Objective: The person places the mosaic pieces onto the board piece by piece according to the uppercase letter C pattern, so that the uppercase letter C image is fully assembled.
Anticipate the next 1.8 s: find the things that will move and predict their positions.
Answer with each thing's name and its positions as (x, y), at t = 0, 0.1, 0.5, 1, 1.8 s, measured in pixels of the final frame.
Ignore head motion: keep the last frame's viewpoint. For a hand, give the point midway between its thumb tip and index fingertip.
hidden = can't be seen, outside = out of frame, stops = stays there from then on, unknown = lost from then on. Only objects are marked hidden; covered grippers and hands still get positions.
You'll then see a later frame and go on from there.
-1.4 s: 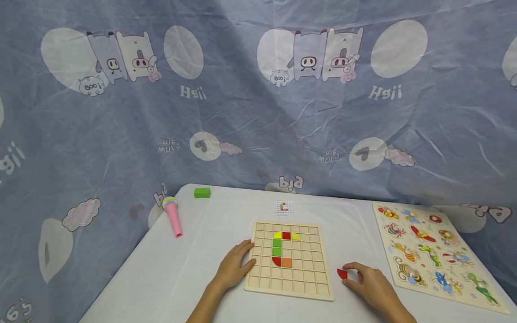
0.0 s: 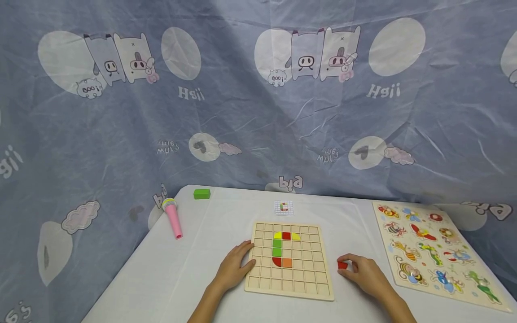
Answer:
red quarter-circle mosaic piece: (343, 266) (343, 266) (342, 266) (340, 266) (308, 259)
right hand: (343, 267) (344, 267) (347, 267) (344, 268) (311, 260)

